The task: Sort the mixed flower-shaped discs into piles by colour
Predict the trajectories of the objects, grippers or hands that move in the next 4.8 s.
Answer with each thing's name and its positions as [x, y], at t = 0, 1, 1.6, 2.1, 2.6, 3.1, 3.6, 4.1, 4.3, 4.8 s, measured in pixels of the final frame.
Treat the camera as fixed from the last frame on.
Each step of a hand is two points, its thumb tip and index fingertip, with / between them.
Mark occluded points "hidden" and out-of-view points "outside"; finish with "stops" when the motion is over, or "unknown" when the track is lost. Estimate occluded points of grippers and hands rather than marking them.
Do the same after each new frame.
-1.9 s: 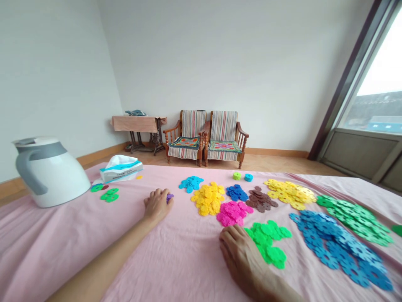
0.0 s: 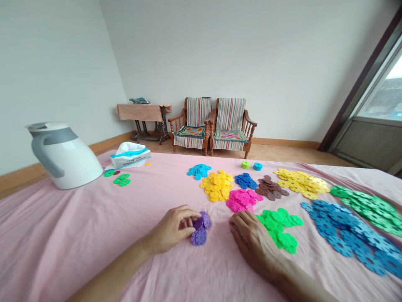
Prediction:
pile of purple flower discs: [200, 228] [204, 231] [205, 232] [206, 232] [208, 238] [218, 242] stops
left hand: [193, 232]/[203, 220] [198, 230]/[203, 219] [201, 210]/[203, 208] [207, 231]/[215, 215] [208, 228]/[212, 221] [219, 235]/[222, 227] [206, 230]/[214, 218] [205, 225]/[211, 219] [211, 223]/[215, 215] [218, 237]/[223, 226]
right hand: [235, 227]/[232, 233] [218, 228]/[214, 222] [225, 232]/[219, 220] [229, 226]/[225, 217] [237, 222]/[232, 223] stops

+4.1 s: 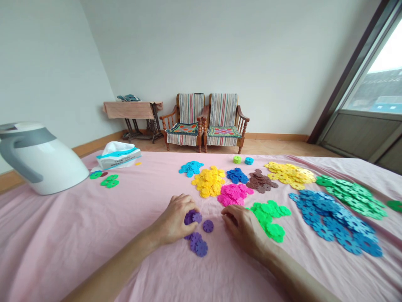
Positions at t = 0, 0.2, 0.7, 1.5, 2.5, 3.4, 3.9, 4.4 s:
left hand: [195, 222]/[201, 216] [200, 220]/[205, 212] [208, 233]/[213, 222] [194, 224]/[193, 219] [203, 225]/[211, 216] [199, 213]/[203, 210] [193, 219]/[193, 213] [189, 219]/[190, 215]

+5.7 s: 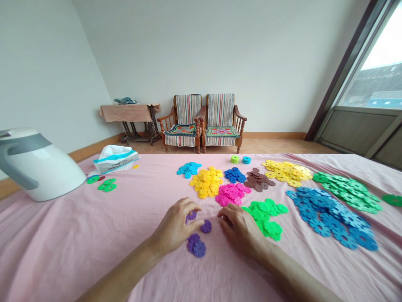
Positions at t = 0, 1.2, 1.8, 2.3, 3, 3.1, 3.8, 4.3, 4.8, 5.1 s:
left hand: [200, 221]/[202, 214] [189, 218]/[192, 213] [202, 229]/[207, 222] [203, 230]/[208, 225] [197, 262]/[205, 247] [198, 261]/[205, 250] [204, 233]/[209, 224] [201, 223]/[204, 211] [199, 232]/[201, 234] [201, 232]/[202, 234]
right hand: [224, 220]/[220, 221] [224, 219]/[219, 222] [224, 219]/[219, 221] [224, 219]/[219, 221] [225, 220]/[220, 222] [224, 220]/[219, 222] [224, 220]/[219, 222] [225, 220]/[220, 222] [226, 229]/[217, 233] [224, 230]/[215, 235]

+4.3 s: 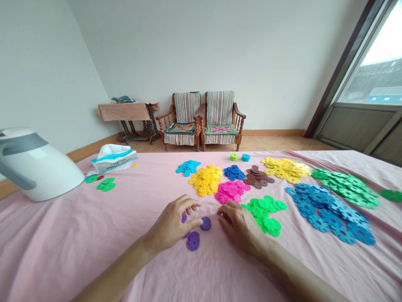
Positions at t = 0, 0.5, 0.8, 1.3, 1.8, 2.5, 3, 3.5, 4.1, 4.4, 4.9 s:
stack of purple flower discs: [206, 223] [206, 223] [206, 223] [206, 223] [206, 223] [207, 222] [192, 204] [155, 174] [163, 176] [165, 176] [158, 176]
left hand: [200, 221]/[203, 208] [198, 230]/[200, 231] [200, 229]/[202, 232] [198, 229]/[199, 229] [199, 231]/[209, 218] [205, 229]/[210, 223] [191, 211]/[194, 206] [155, 178]/[154, 176] [163, 181]/[163, 178] [165, 181]/[165, 178] [157, 181]/[157, 178]
right hand: [224, 218]/[219, 219] [226, 226]/[217, 230] [223, 227]/[214, 232] [224, 225]/[214, 227] [228, 217]/[219, 218] [228, 217]/[218, 217] [227, 218]/[218, 220] [223, 218]/[217, 222] stops

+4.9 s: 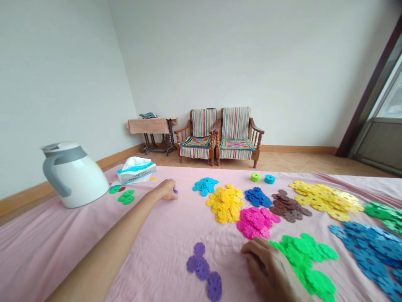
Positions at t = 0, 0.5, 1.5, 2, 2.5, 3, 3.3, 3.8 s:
stack of purple flower discs: [176, 192] [176, 193] [187, 206] stops
purple flower disc: [192, 263] [192, 263] [192, 263] [192, 263] [192, 256] [182, 195] [184, 199] [187, 203]
left hand: [175, 197]/[175, 194] [175, 197]/[175, 194] [187, 211]/[189, 206] [192, 254]/[197, 246] [188, 267]/[195, 259] [181, 202]/[184, 197] [183, 205]/[184, 201] [186, 207]/[187, 202]

